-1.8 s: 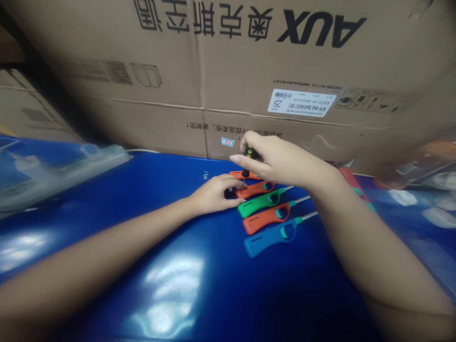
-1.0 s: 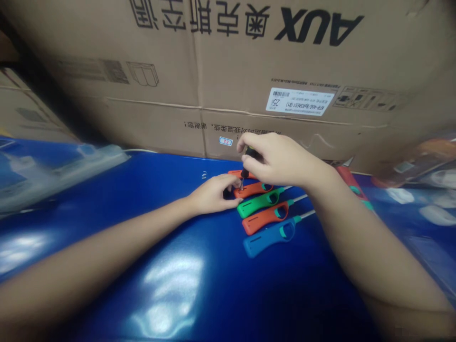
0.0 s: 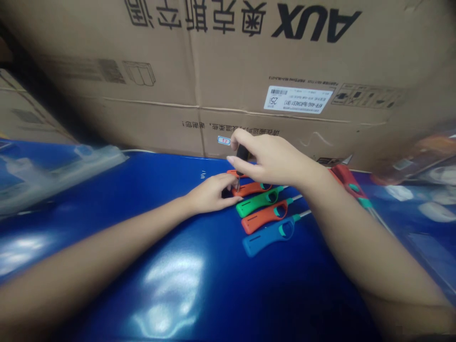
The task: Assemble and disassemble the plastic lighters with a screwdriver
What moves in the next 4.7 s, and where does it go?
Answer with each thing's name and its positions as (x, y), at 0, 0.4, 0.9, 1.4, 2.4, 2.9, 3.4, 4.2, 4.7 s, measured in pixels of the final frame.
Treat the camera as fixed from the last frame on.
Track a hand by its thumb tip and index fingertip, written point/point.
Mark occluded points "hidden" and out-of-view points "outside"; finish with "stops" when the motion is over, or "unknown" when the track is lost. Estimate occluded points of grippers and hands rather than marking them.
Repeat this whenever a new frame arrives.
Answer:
black and yellow screwdriver: (241, 159) (242, 158) (246, 158) (244, 158) (241, 159) (242, 158) (240, 156) (245, 153) (248, 178)
right hand: (239, 159)/(234, 153) (236, 160)/(234, 151) (242, 157)/(238, 152) (242, 156)/(237, 150) (241, 162)/(232, 150) (239, 160)/(233, 151) (239, 160)/(233, 148) (244, 153)/(237, 145) (247, 189)/(247, 189)

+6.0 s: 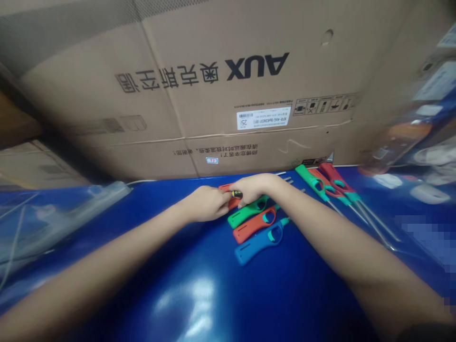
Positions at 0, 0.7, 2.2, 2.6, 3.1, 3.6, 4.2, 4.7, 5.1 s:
black and yellow screwdriver: (237, 194) (238, 194) (238, 194) (238, 194) (238, 193) (224, 163) (221, 169) (218, 176) (218, 174)
orange utility lighter: (227, 188) (227, 188) (227, 188) (227, 188) (226, 190) (239, 193) (238, 195) (236, 196) (234, 197)
left hand: (228, 206)/(223, 207) (196, 184)/(194, 189) (200, 175)/(206, 180) (200, 176)/(208, 181) (226, 195)/(227, 188) (231, 204)/(232, 195) (230, 206)/(230, 196) unknown
right hand: (243, 210)/(228, 196) (243, 211)/(229, 194) (240, 215)/(228, 193) (240, 215)/(228, 194) (240, 212)/(233, 200) (213, 163)/(213, 158) (211, 167)/(213, 166) (207, 178)/(209, 177) (205, 171)/(212, 172)

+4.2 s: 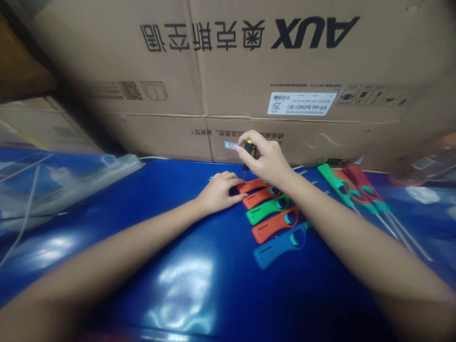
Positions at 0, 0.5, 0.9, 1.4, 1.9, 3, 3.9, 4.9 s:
black and yellow screwdriver: (249, 154) (246, 161) (243, 159) (238, 153) (243, 161) (249, 157) (246, 157) (244, 154)
right hand: (238, 149)/(239, 150) (233, 161)/(234, 161) (230, 153)/(235, 156) (232, 149)/(234, 148) (236, 151)/(241, 154) (244, 149)/(247, 152) (239, 155)/(243, 153) (240, 152)/(240, 149)

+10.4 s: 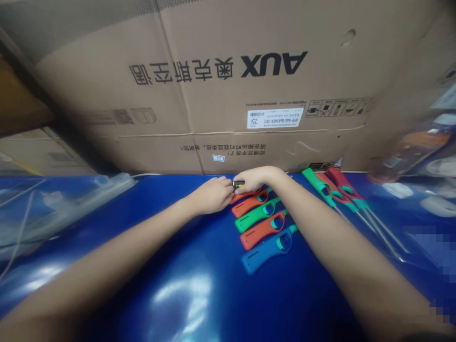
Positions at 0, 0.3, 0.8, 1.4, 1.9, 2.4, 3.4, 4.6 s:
black and yellow screwdriver: (239, 183) (239, 183) (239, 183) (236, 184) (245, 160) (278, 192) (321, 172) (360, 183)
blue utility lighter: (268, 252) (268, 252) (268, 252) (268, 252) (268, 252) (268, 252) (268, 252) (263, 225)
left hand: (233, 195)/(229, 200) (234, 194)/(228, 198) (217, 171)/(210, 180) (207, 183)/(202, 190) (245, 208)/(239, 187) (254, 239)/(257, 202) (254, 226)/(252, 196) (257, 230)/(261, 218)
right hand: (236, 196)/(239, 192) (236, 196)/(237, 192) (234, 196)/(231, 183) (233, 195)/(231, 182) (244, 167)/(246, 166) (283, 198)/(279, 195) (315, 177)/(319, 169) (350, 188)/(357, 184)

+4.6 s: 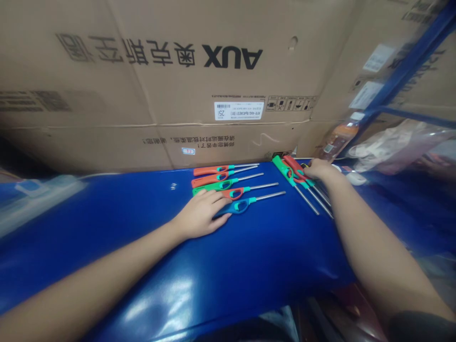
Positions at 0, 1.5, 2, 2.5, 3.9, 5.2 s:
blue utility lighter: (233, 207) (178, 224) (196, 224) (216, 220) (213, 223) (213, 223)
orange utility lighter: (229, 195) (229, 195) (229, 195) (229, 195) (209, 204) (222, 204)
green utility lighter: (214, 188) (214, 188) (214, 188) (214, 188) (214, 188) (211, 212)
left hand: (230, 215)/(233, 204) (193, 237)/(174, 238) (200, 234)/(194, 238) (219, 226)/(221, 213) (209, 210)/(209, 204) (218, 224)/(221, 225)
right hand: (302, 172)/(308, 168) (236, 224)/(245, 224) (238, 219)/(245, 218) (251, 192)/(248, 188) (243, 199)/(247, 200) (234, 219)/(242, 214)

